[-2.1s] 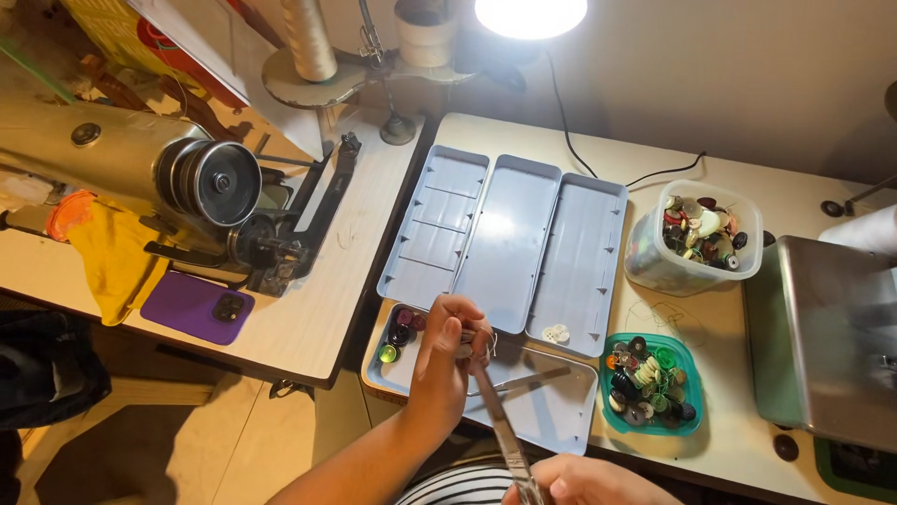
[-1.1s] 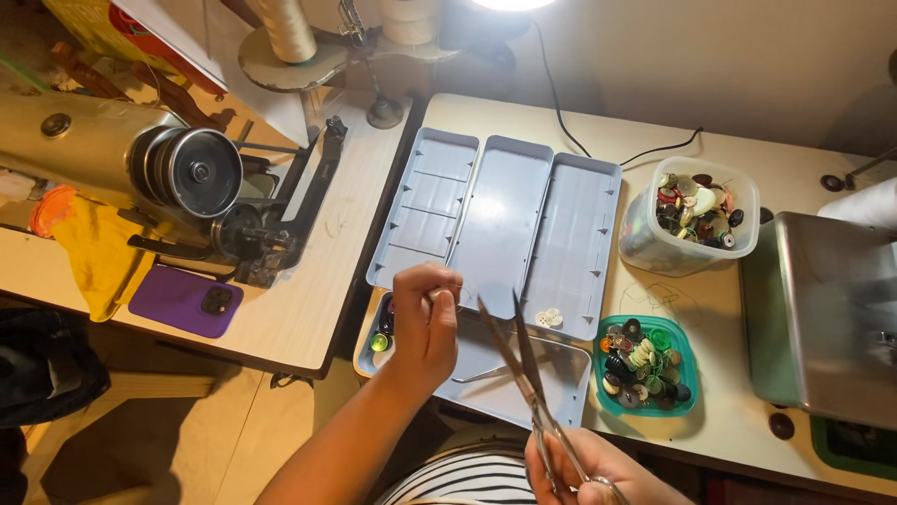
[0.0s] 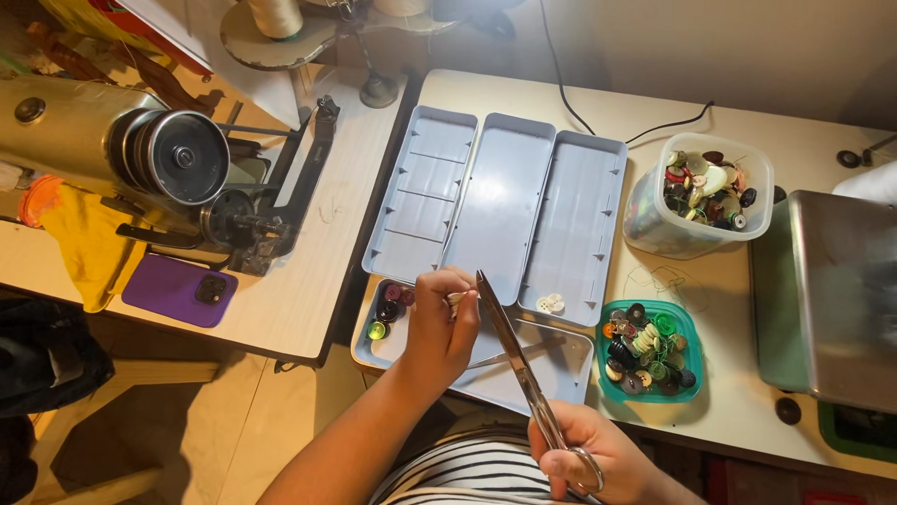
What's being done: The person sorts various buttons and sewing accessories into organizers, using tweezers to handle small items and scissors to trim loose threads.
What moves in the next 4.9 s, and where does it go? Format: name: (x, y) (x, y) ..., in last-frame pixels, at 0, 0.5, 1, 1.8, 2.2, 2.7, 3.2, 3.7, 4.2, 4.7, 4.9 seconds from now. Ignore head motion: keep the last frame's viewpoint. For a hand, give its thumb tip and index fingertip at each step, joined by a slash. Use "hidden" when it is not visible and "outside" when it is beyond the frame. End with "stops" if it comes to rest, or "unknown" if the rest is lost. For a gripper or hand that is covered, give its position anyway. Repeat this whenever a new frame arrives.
metal scissors: (530, 384) (531, 385) (527, 383) (516, 376) (515, 377) (516, 373) (529, 345) (490, 360) (473, 359) (452, 229) (450, 229)
bunch of cream buttons: (457, 299) hidden hidden hidden hidden hidden (470, 339) (466, 342) (446, 345) hidden hidden
left hand: (468, 296)/(462, 292) (477, 286)/(492, 290) (469, 284)/(484, 295) (456, 285)/(469, 296) (453, 289)/(465, 299) (469, 307)/(483, 317) (476, 310)/(473, 329) (482, 318)/(476, 338) (468, 316)/(454, 333) (429, 255)/(441, 278) (432, 249)/(453, 267)
right hand: (543, 455)/(541, 457) (538, 451)/(541, 454) (530, 447)/(539, 451) (516, 439)/(522, 440) (513, 437)/(527, 443) (511, 436)/(525, 437) (507, 412)/(545, 407) (529, 388)/(522, 351) (525, 313)/(510, 306) (503, 272)/(502, 270) (484, 289)/(492, 291)

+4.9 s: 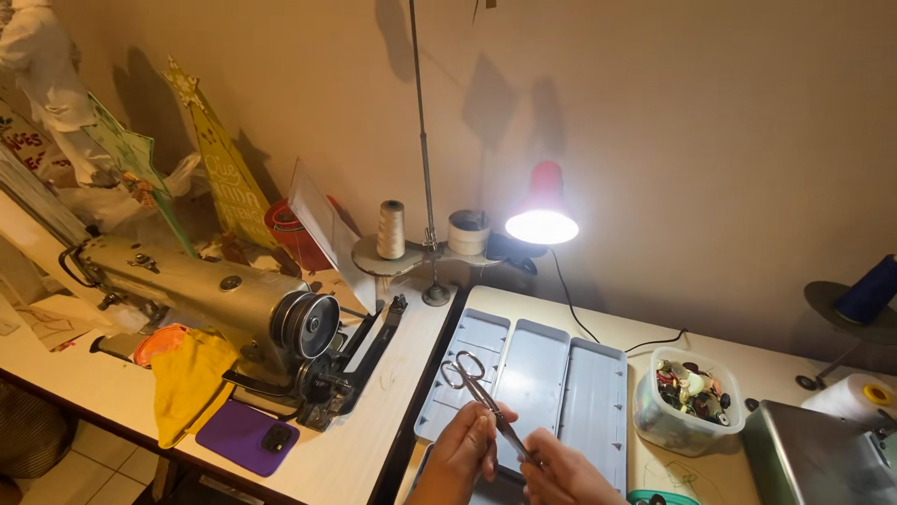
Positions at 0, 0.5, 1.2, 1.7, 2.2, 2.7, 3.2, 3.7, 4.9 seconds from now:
metal scissors: (492, 407) (505, 371) (528, 196) (516, 69) outside outside outside (497, 8) hidden
left hand: (486, 416)/(501, 433) (496, 379)/(530, 391) (480, 274)/(484, 292) (475, 117)/(490, 128) (484, 73)/(501, 85) (494, 102)/(512, 110) (487, 132)/(504, 140) (468, 151)/(486, 157) (555, 496)/outside
right hand: (519, 464)/(526, 468) (522, 421)/(506, 429) (536, 244)/(522, 256) (516, 119)/(497, 117) (522, 14)/(507, 15) (518, 20)/(503, 23) (511, 44)/(495, 46) (485, 72)/(481, 68) (567, 497)/(560, 491)

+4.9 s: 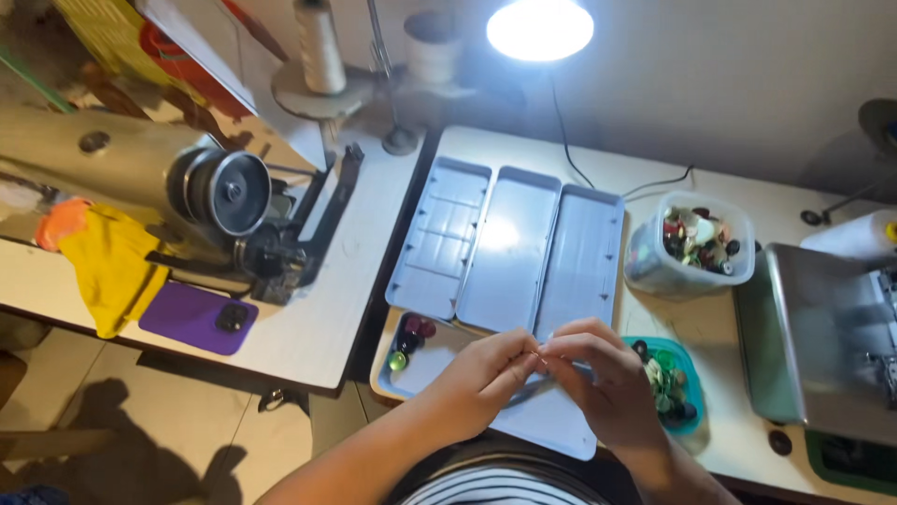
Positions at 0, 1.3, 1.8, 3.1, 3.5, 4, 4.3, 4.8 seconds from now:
bunch of cream buttons: hidden (539, 393) (541, 362) (573, 322) stops
left hand: (536, 357)/(540, 368) (544, 367)/(548, 384) (539, 373)/(551, 341) (548, 315)/(574, 309) (538, 339)/(548, 334) (556, 404)/(568, 395) (540, 405)/(556, 398) (546, 403)/(558, 401)
right hand: (549, 356)/(542, 350) (706, 317)/(707, 314) (696, 318)/(712, 301) (701, 348)/(689, 351) (689, 388)/(678, 387) (645, 405)/(633, 397) (649, 401)/(634, 370) (651, 384)/(650, 377)

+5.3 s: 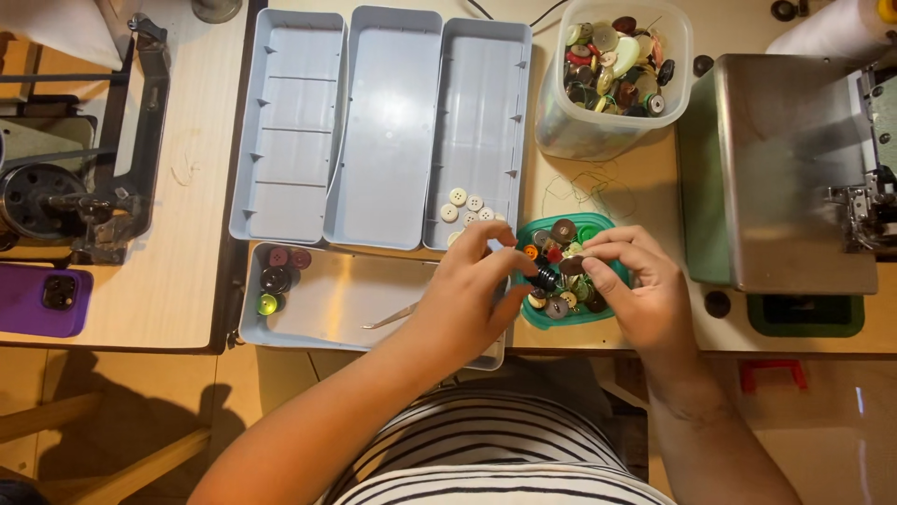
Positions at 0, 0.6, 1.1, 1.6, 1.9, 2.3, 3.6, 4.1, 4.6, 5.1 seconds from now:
bunch of brown buttons: (572, 265) (572, 265) (555, 254) (546, 233) (525, 240) (484, 292) (361, 342) (379, 361) stops
left hand: (525, 285)/(527, 273) (537, 275)/(532, 277) (523, 263)/(528, 259) (514, 232)/(512, 232) (504, 246)/(499, 237) (470, 296)/(484, 270) (373, 333)/(388, 304) (412, 343)/(419, 313) stops
right hand: (586, 259)/(581, 260) (594, 258)/(589, 257) (601, 251)/(605, 252) (605, 251)/(612, 246) (602, 249)/(598, 244) (594, 287)/(583, 256) (536, 289)/(535, 262) (429, 345)/(418, 337) (454, 321)/(450, 330) (437, 334)/(432, 343)

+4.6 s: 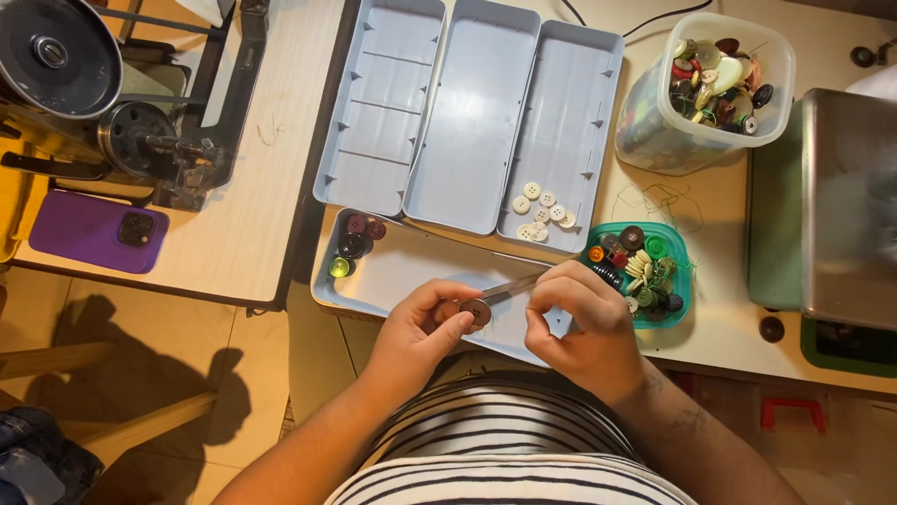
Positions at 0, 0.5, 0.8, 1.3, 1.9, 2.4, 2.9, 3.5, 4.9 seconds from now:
bunch of brown buttons: (475, 314) (476, 318) (494, 336) (491, 311) (490, 310) (506, 315) (485, 296) (488, 302) (497, 282)
green thread piece: hidden hidden (486, 369) (499, 333) (515, 292) (509, 269) (499, 288) (502, 254) hidden
left hand: (473, 317)/(481, 289) (474, 318)/(481, 296) (492, 338)/(501, 317) (481, 307)/(480, 312) (489, 318)/(494, 291) (503, 309)/(507, 305) (480, 284)/(486, 291) (475, 281)/(479, 291) (499, 300)/(465, 324)
right hand: (527, 303)/(526, 310) (507, 314)/(504, 321) (520, 309)/(524, 317) (517, 303)/(526, 314) (519, 300)/(521, 302) (520, 299)/(519, 304) (514, 295)/(513, 295) (520, 279)/(519, 276) (514, 271)/(526, 226)

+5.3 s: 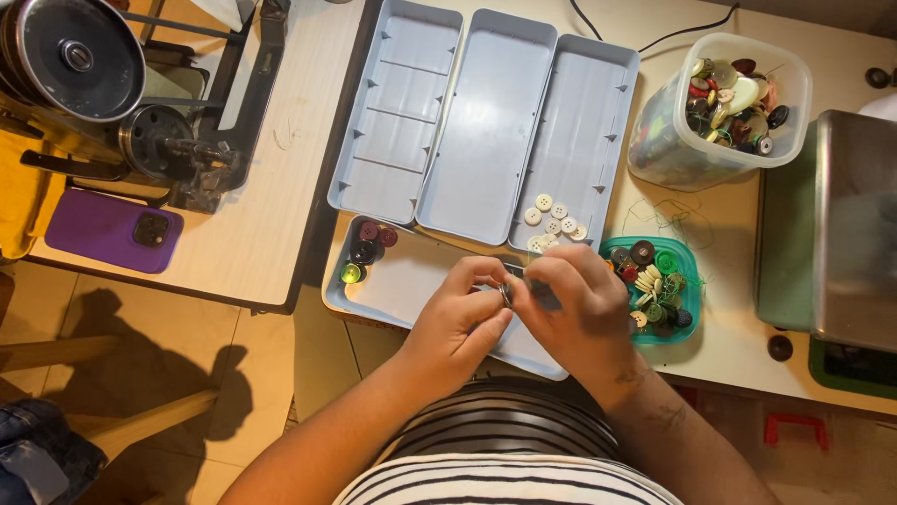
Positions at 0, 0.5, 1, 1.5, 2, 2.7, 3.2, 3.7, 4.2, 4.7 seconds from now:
bunch of brown buttons: (506, 295) (489, 283) (504, 278) (532, 289) (515, 285) (515, 285) (515, 285) (515, 285) hidden hidden
metal tweezers: (516, 307) (516, 307) (516, 307) hidden hidden (502, 300) (460, 317) (438, 318) stops
green thread piece: (514, 267) (513, 266) (520, 270) (557, 274) (670, 219) (667, 215) (667, 215) (667, 215) hidden hidden
left hand: (506, 313)/(485, 334) (485, 296)/(471, 317) (472, 277)/(468, 306) (526, 317)/(536, 272) (498, 310)/(493, 296) (481, 308)/(481, 305) (467, 322)/(463, 308) (350, 284)/(352, 269) (344, 284)/(338, 260) (349, 289)/(338, 263)
right hand: (518, 277)/(527, 270) (532, 262)/(537, 282) (543, 271)/(541, 289) (597, 299)/(601, 317) (703, 200)/(706, 209) (759, 228)/(755, 212) (478, 326)/(470, 307) (472, 331)/(472, 316) (386, 261)/(364, 248) (382, 279)/(372, 256)

